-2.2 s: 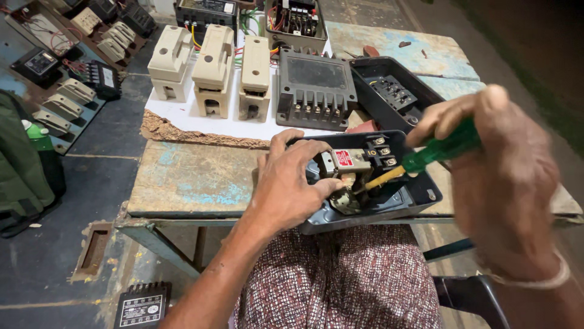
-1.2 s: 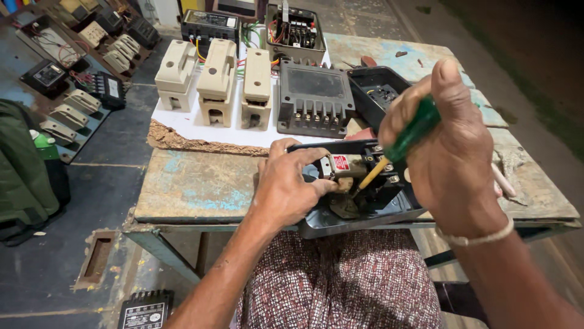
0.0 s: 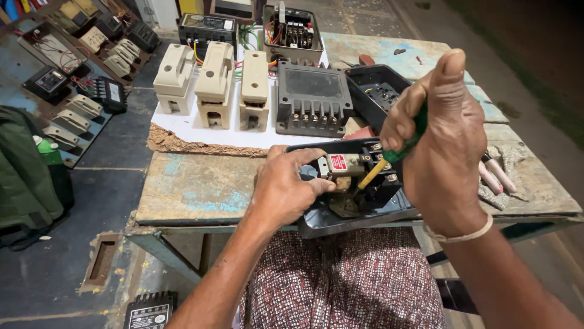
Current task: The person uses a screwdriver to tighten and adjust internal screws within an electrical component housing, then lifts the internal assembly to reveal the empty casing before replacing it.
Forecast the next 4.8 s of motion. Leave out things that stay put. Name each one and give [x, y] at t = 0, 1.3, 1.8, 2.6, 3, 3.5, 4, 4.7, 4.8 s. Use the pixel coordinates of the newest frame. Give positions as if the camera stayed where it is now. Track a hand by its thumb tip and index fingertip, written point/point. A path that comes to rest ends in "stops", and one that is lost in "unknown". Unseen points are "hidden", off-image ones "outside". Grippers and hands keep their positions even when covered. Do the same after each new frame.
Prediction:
green-handled screwdriver: [393, 154] [396, 153] [398, 153] [376, 167] [381, 161] [378, 156] [378, 157] [374, 169] [386, 157]
right hand: [465, 66]/[422, 122] [395, 145]/[388, 105] [394, 144]/[393, 105] [427, 66]/[411, 126] [414, 62]/[419, 125] [402, 61]/[411, 114] [408, 61]/[418, 116] [417, 68]/[399, 120] [400, 81]/[397, 130]

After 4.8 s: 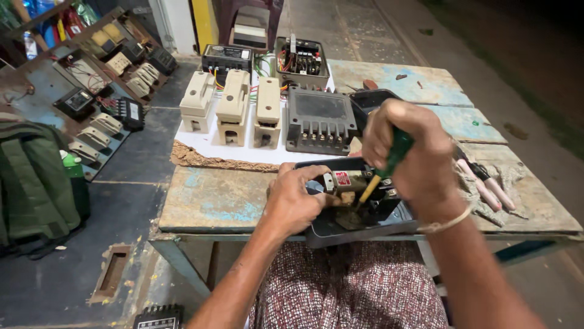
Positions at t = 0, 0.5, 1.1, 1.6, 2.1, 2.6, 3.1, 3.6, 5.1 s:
green-handled screwdriver: [386, 168] [386, 168] [398, 160] [392, 159] [393, 163] [395, 165] [388, 163] [401, 157] [388, 162]
right hand: [396, 103]/[395, 145] [397, 106]/[394, 142] [405, 101]/[401, 138] [400, 125]/[390, 127] [383, 137]/[381, 113] [394, 143]/[393, 117] [391, 141]/[404, 116] [385, 142]/[403, 112] [389, 149]/[385, 115]

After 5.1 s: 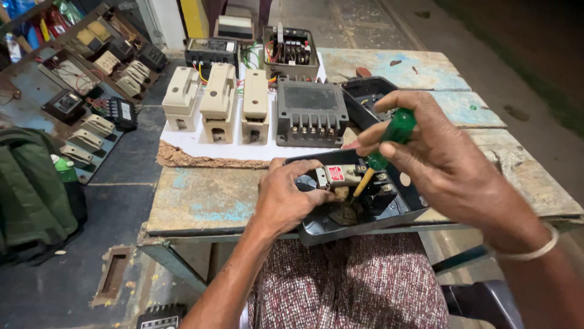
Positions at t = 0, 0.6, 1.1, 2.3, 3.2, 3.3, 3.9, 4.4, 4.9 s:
green-handled screwdriver: [378, 159] [408, 143] [361, 162] [362, 160] [355, 164] [361, 156] [357, 162] [367, 158] [358, 168]
left hand: [332, 199]/[318, 167] [326, 201]/[316, 163] [310, 200]/[317, 164] [309, 196]/[316, 165] [313, 194]/[315, 165] [311, 193]/[317, 167] [305, 188]/[317, 171] stops
right hand: [379, 145]/[373, 110] [419, 117]/[440, 77] [354, 162]/[360, 120] [347, 155]/[364, 112] [358, 169]/[349, 122] [349, 162]/[350, 117] [358, 172]/[350, 124] [351, 160]/[359, 114] [356, 175]/[346, 130]

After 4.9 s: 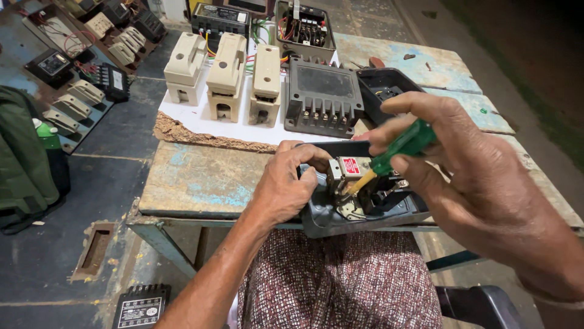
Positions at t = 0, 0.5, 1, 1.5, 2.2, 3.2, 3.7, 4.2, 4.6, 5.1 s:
green-handled screwdriver: [390, 158] [400, 149] [394, 156] [400, 149] [394, 138] [388, 148] [394, 154] [389, 145] [386, 149] [391, 151]
blue-grey metal casing: [370, 196] [369, 196] [370, 196] [370, 196] [368, 186] stops
left hand: [310, 174]/[326, 163] [310, 175]/[327, 165] [312, 175]/[327, 164] [331, 197]/[331, 161] [331, 195]/[331, 160] [327, 198]/[331, 169] stops
right hand: [385, 167]/[383, 114] [382, 152]/[393, 115] [392, 158]/[392, 114] [385, 155]/[391, 112] [399, 150]/[388, 98] [384, 165]/[381, 121] [389, 168]/[394, 115] [394, 161]/[391, 112] [393, 166]/[390, 119] [386, 170]/[388, 114]

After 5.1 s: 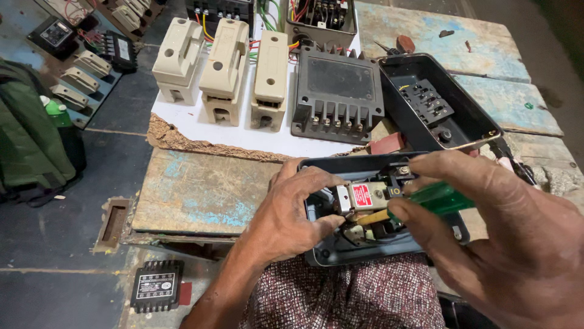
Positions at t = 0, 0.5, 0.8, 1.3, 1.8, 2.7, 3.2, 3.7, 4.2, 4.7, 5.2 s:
green-handled screwdriver: [415, 204] [410, 214] [415, 210] [413, 212] [428, 211] [479, 223] [473, 221] [468, 205] [464, 200] [435, 212] [426, 218]
contactor assembly with red label: [376, 199] [375, 201] [376, 200] [373, 200] [375, 199] [382, 200] [383, 199] [381, 199] [382, 198] [389, 194] [389, 194]
blue-grey metal casing: [381, 211] [382, 213] [382, 212] [381, 211] [382, 211] [388, 209] [388, 209] [387, 209] [390, 208] [403, 208] [396, 213]
left hand: [335, 229]/[338, 193] [332, 224]/[337, 194] [344, 222]/[339, 192] [342, 222]/[338, 194] [345, 219]/[344, 188] [346, 227]/[346, 186] [345, 226]/[346, 187] [355, 229]/[348, 188] [351, 223]/[346, 185] [373, 219]/[372, 160] [360, 216]/[375, 181]
right hand: [407, 222]/[416, 158] [409, 227]/[411, 183] [403, 223]/[422, 167] [421, 231]/[421, 174] [429, 231]/[461, 167] [476, 228]/[517, 184] [471, 228]/[509, 187] [525, 186]/[495, 194] [536, 153]/[504, 219] [453, 206]/[468, 192] [451, 240]/[442, 209]

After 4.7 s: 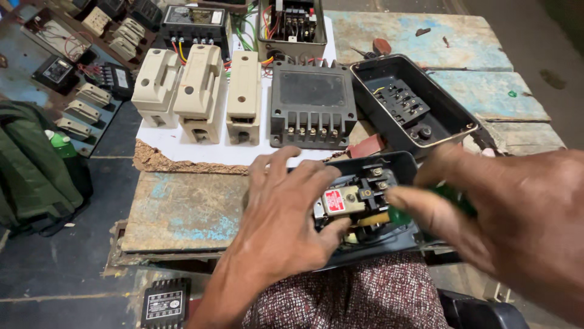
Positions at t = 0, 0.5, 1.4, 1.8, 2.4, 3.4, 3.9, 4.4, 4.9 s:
green-handled screwdriver: [401, 215] [379, 224] [398, 220] [404, 222] [400, 209] [400, 209] [453, 172] [531, 98] [494, 166]
contactor assembly with red label: [354, 202] [360, 200] [361, 202] [360, 200] [355, 196] [352, 193] [370, 173] [359, 160] [250, 146]
left hand: [341, 228]/[334, 170] [334, 225]/[347, 189] [343, 221]/[345, 189] [343, 221]/[347, 186] [340, 222]/[344, 192] [338, 219]/[339, 183] [352, 183]/[345, 145] [342, 167]/[343, 154] [221, 156]/[225, 132]
right hand: [416, 207]/[432, 192] [402, 244]/[394, 213] [430, 251]/[421, 213] [429, 252]/[410, 216] [419, 238]/[411, 199] [416, 242]/[392, 194] [462, 183]/[461, 154] [471, 151]/[484, 128] [454, 194]/[461, 174]

